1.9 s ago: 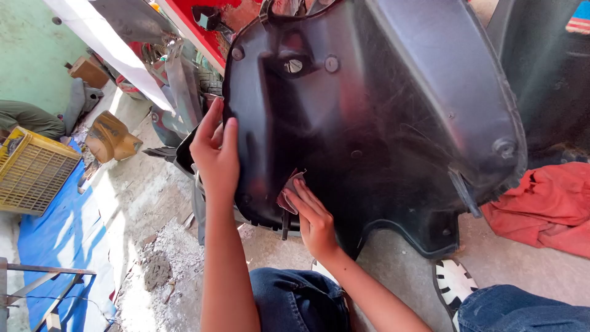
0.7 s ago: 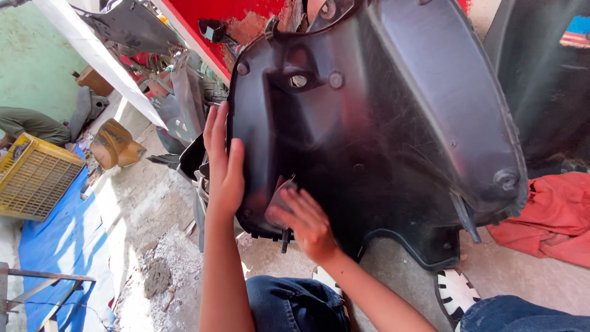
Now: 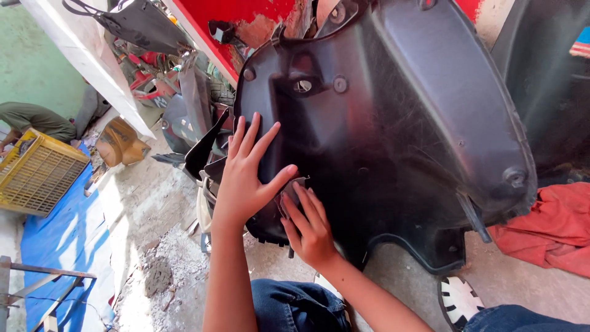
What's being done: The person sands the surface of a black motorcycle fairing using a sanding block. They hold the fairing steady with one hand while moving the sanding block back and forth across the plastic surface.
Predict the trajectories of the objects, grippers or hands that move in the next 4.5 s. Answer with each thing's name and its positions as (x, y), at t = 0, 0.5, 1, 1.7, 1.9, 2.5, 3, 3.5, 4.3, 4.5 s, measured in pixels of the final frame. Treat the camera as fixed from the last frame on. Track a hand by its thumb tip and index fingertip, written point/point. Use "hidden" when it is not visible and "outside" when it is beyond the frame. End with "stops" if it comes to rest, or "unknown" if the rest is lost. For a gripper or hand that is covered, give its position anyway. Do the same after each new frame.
small folded sandpaper pad: (292, 195) (303, 184) (302, 181) (319, 163) (298, 172) (297, 159) (301, 164) (317, 166) (305, 184) (333, 167)
left hand: (294, 168)/(277, 123) (287, 164)/(281, 129) (284, 165)/(276, 124) (290, 169)/(281, 131) (289, 170)/(280, 132) (288, 170)/(264, 122) (294, 176)/(270, 124) (295, 179)/(272, 124) (296, 182)/(277, 132) (296, 182)/(279, 133)
right hand: (286, 217)/(286, 195) (297, 203)/(300, 180) (294, 199)/(298, 177) (310, 177)/(313, 157) (289, 193)/(288, 171) (290, 177)/(290, 154) (293, 185)/(294, 165) (309, 182)/(312, 162) (298, 207)/(298, 187) (321, 181)/(326, 164)

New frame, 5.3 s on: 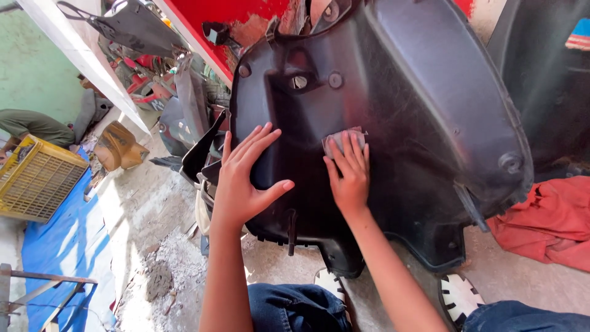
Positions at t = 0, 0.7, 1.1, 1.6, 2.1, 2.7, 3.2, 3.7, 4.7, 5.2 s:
black plastic motorcycle fairing: (369, 137) (369, 138) (371, 139) (372, 141) (371, 138) (368, 137) (368, 146) (352, 171) (339, 149) (338, 141)
small folded sandpaper pad: (343, 143) (335, 155) (343, 148) (325, 150) (316, 159) (313, 155) (315, 162) (317, 161) (335, 154) (331, 146)
left hand: (295, 184)/(276, 131) (298, 183)/(278, 132) (299, 184)/(280, 132) (300, 185)/(282, 134) (298, 182)/(280, 132) (296, 180)/(278, 130) (292, 177)/(274, 133) (292, 173)/(271, 133) (285, 189)/(267, 146) (293, 189)/(271, 143)
right hand: (329, 159)/(332, 141) (323, 169)/(326, 152) (330, 162)/(332, 146) (315, 166)/(314, 146) (316, 173)/(310, 155) (317, 171)/(306, 153) (306, 181)/(308, 158) (311, 177)/(307, 151) (334, 177)/(324, 159) (327, 167)/(320, 148)

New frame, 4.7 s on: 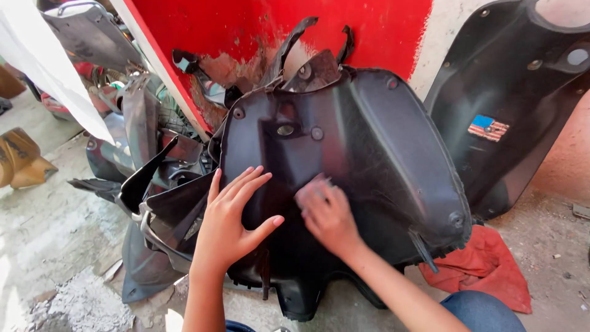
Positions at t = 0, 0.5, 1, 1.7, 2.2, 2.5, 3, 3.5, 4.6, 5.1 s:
black plastic motorcycle fairing: (336, 184) (334, 177) (330, 181) (329, 189) (327, 192) (328, 190) (329, 189) (339, 187) (349, 186) (348, 185)
small folded sandpaper pad: (313, 191) (310, 183) (300, 194) (288, 215) (290, 230) (283, 241) (295, 228) (277, 248) (294, 247) (279, 258)
left hand: (281, 217)/(266, 174) (288, 217)/(270, 172) (282, 213)/(267, 173) (267, 205)/(247, 157) (268, 197)/(234, 150) (264, 199)/(243, 157) (265, 198)/(249, 160) (269, 197)/(254, 159) (273, 193)/(263, 156) (273, 193)/(262, 156)
right hand: (308, 213)/(303, 195) (303, 203)/(300, 184) (296, 219)/(291, 194) (291, 232)/(280, 212) (294, 251)/(279, 234) (279, 259)/(270, 243) (293, 244)/(288, 223) (275, 266)/(272, 245) (280, 265)/(290, 246) (280, 270)/(276, 258)

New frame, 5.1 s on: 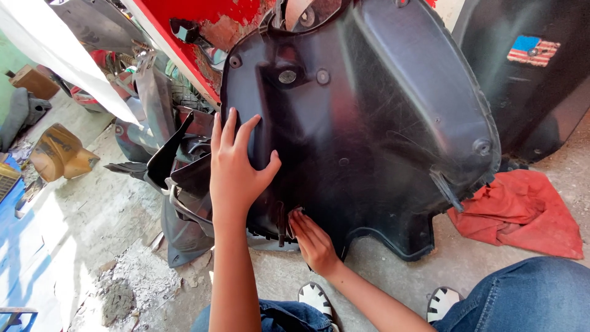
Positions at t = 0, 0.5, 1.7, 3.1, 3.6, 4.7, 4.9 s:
small folded sandpaper pad: (296, 219) (310, 190) (340, 175) (325, 179) (323, 179) (347, 162) (344, 165)
right hand: (297, 230)/(292, 219) (311, 205)/(302, 194) (341, 191)/(332, 172) (335, 189)/(323, 171) (327, 193)/(315, 178) (338, 172)/(342, 155) (327, 184)/(325, 168)

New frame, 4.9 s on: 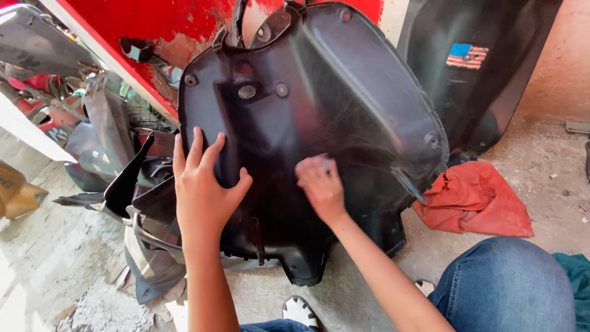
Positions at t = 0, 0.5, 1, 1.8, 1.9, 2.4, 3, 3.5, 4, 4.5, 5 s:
black plastic motorcycle fairing: (312, 146) (313, 142) (317, 144) (316, 145) (316, 146) (320, 152) (320, 148) (321, 172) (318, 180) (317, 186) (317, 186)
small folded sandpaper pad: (313, 167) (327, 160) (306, 164) (303, 160) (309, 150) (308, 152) (458, 169) (416, 154) (398, 158) (402, 163) (392, 165)
left hand: (241, 172)/(220, 135) (246, 169)/(225, 132) (248, 170)/(229, 132) (248, 171)/(228, 134) (247, 171)/(228, 134) (252, 169)/(229, 129) (235, 220)/(229, 199) (230, 165)/(233, 174) (234, 166)/(236, 167) (234, 158)/(208, 146) (382, 161)/(383, 156)
right hand: (298, 187)/(295, 172) (312, 175)/(310, 160) (307, 176)/(301, 159) (295, 175)/(288, 157) (301, 171)/(291, 155) (305, 148)/(299, 139) (440, 153)/(439, 140) (414, 130)/(412, 149) (396, 137)/(394, 144) (408, 134)/(402, 142) (407, 136)/(394, 146)

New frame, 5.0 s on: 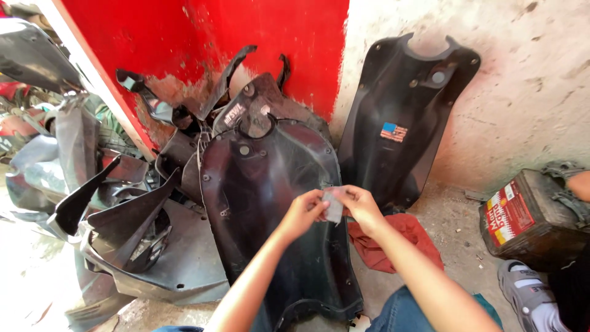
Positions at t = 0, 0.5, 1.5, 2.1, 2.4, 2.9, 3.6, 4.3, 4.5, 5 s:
small folded sandpaper pad: (333, 204) (314, 213) (299, 184) (291, 189) (288, 193) (294, 166) (295, 180) (301, 193) (301, 194) (304, 201)
left hand: (326, 200)/(327, 197) (281, 197)/(276, 181) (279, 208)/(269, 192) stops
right hand: (344, 183)/(335, 189) (320, 231)/(321, 229) (301, 204)/(295, 191) (295, 200)/(288, 188) (292, 200)/(285, 189) (294, 186)/(288, 175) (299, 201)/(292, 188) (303, 211)/(296, 198) (307, 212)/(296, 197) (309, 215)/(299, 200)

